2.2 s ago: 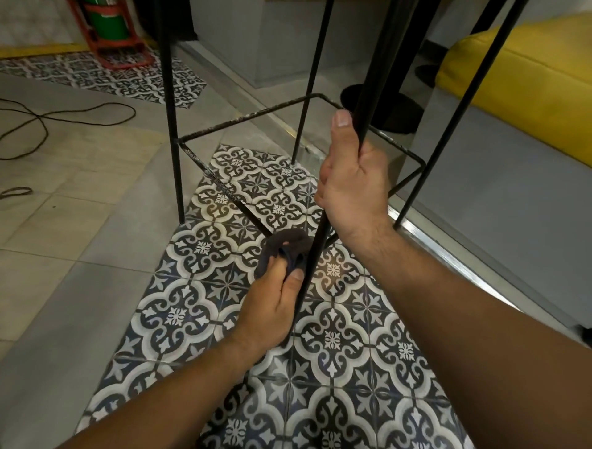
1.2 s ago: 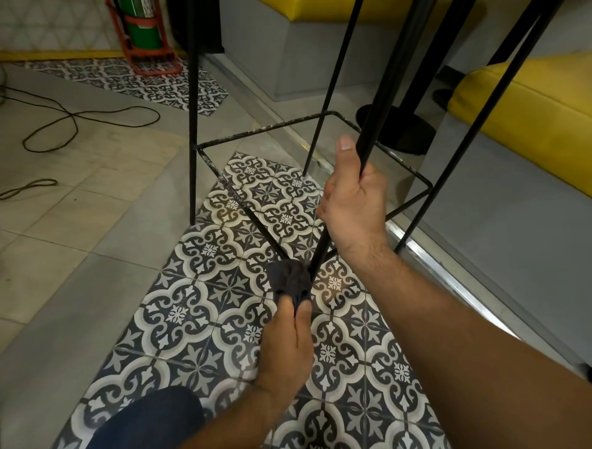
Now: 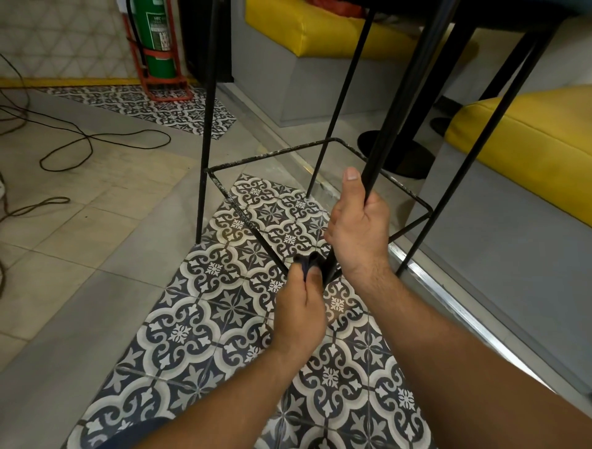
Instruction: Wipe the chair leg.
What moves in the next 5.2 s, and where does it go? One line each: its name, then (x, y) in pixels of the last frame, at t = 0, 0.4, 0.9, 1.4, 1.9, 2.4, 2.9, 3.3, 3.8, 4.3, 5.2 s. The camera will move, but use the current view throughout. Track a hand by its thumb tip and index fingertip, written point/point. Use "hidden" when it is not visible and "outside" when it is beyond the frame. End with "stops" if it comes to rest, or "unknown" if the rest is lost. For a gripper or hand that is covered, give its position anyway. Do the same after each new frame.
dark grey cleaning cloth: (309, 263) (302, 277) (299, 273) (296, 289) (299, 361) (248, 165) hidden outside outside outside outside
left hand: (312, 268)/(321, 280) (313, 298)/(317, 296) (310, 291)/(315, 287) (312, 306)/(321, 312) (294, 347)/(303, 354) (240, 146)/(241, 169) unknown
right hand: (348, 169)/(341, 213) (348, 168)/(343, 213) (347, 169)/(344, 215) (347, 168)/(341, 211) (348, 168)/(340, 212) (362, 149)/(361, 212) unknown

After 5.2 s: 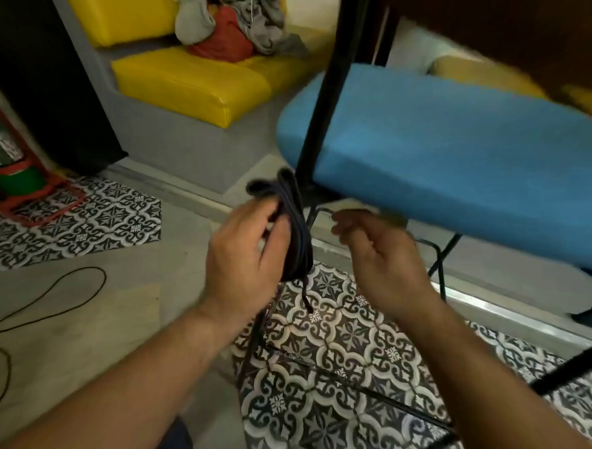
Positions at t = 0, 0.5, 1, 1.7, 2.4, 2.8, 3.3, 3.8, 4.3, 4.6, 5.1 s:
dark grey cleaning cloth: (291, 222) (291, 214) (292, 253) (303, 210) (295, 250) (289, 273) (262, 305) (286, 273) (284, 285) (281, 303) (281, 299)
left hand: (286, 213)/(292, 198) (304, 215)/(287, 201) (295, 230)/(292, 228) (308, 202)/(297, 189) (289, 246)/(289, 245) (287, 243)/(286, 240) (270, 311)/(267, 306) (279, 268)/(279, 261) (277, 272)/(278, 271) (278, 281)/(277, 281) (274, 284)/(274, 279)
right hand: (350, 221)/(328, 217) (365, 224)/(350, 226) (365, 178)/(367, 138) (364, 178)/(365, 144) (367, 176)/(374, 138) (368, 192)/(373, 153) (372, 359)/(366, 350) (371, 386)/(374, 395) (370, 383)/(375, 394) stops

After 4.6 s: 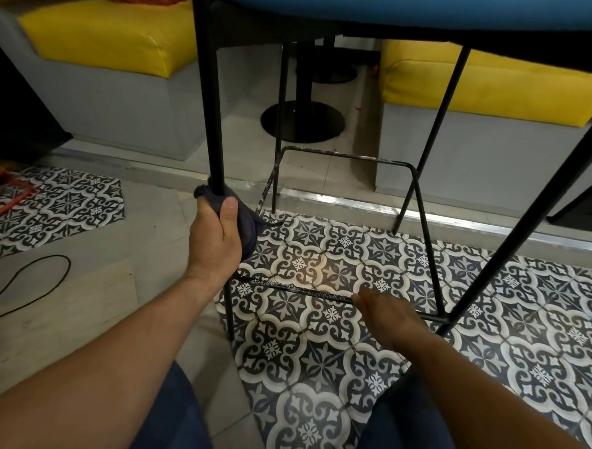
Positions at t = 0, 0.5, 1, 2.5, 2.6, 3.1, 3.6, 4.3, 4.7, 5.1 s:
dark grey cleaning cloth: (237, 215) (238, 213) (225, 184) (305, 318) (313, 324) (376, 280) (333, 309) (319, 294) (312, 296) (299, 293)
left hand: (228, 189)/(228, 191) (226, 195)/(227, 193) (230, 175)/(220, 172) (282, 282)/(310, 287) (299, 287)/(318, 291) (282, 277)/(292, 279) (196, 206)/(209, 207) (198, 175)/(207, 165) (214, 168)/(234, 178) (215, 166)/(234, 182)
right hand: (351, 293)/(357, 303) (351, 292)/(357, 303) (352, 293)/(358, 304) (337, 285)/(325, 300) (336, 290)/(312, 303) (378, 237)/(372, 252) (335, 327)/(343, 289) (322, 303)/(323, 275) (336, 322)/(314, 283) (297, 301)/(297, 275)

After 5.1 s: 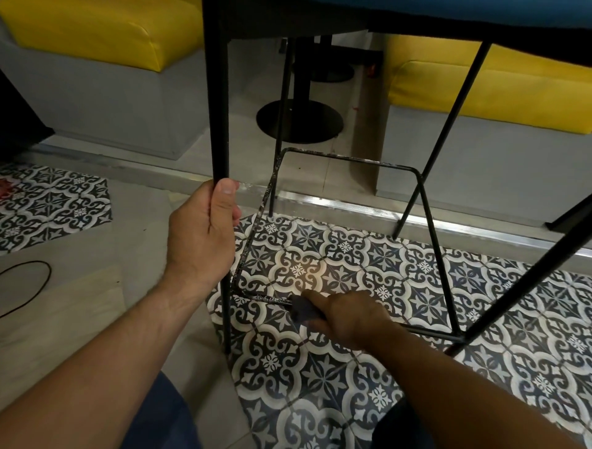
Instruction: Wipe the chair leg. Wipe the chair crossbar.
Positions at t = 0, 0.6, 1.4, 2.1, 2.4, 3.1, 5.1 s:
dark grey cleaning cloth: (305, 310) (291, 305) (256, 301) (239, 299) (241, 293) (240, 294) (223, 204)
left hand: (220, 177)/(240, 193) (222, 180)/(240, 192) (223, 181)/(240, 197) (224, 179)/(241, 195) (223, 181)/(241, 198) (224, 181)/(241, 196) (151, 251)/(166, 256)
right hand: (303, 319)/(302, 289) (282, 309)/(294, 292) (267, 314)/(264, 285) (252, 306)/(247, 283) (246, 302)/(254, 286) (256, 314)/(243, 279) (204, 26)/(173, 108)

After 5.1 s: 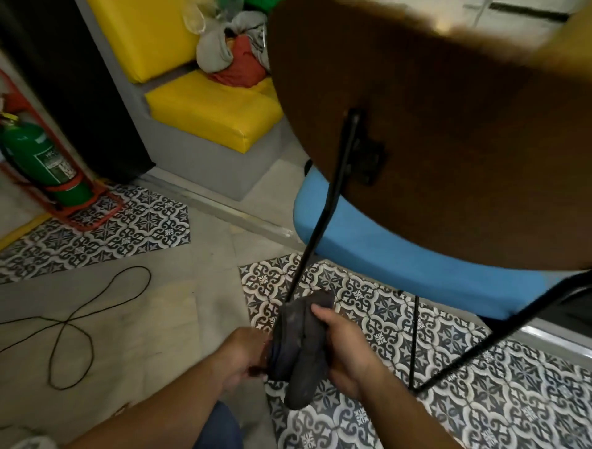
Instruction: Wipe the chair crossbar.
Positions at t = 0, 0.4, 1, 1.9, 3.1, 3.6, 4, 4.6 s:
dark grey cleaning cloth: (301, 344) (274, 298) (230, 182) (261, 108) (318, 162) (319, 156) (311, 166) (315, 162)
right hand: (307, 310)/(292, 316) (289, 244)/(268, 254) (256, 153)/(273, 158) (282, 105)/(289, 112) (343, 130)/(350, 135) (330, 136)/(338, 139) (311, 166)/(315, 163) (307, 164)/(310, 166)

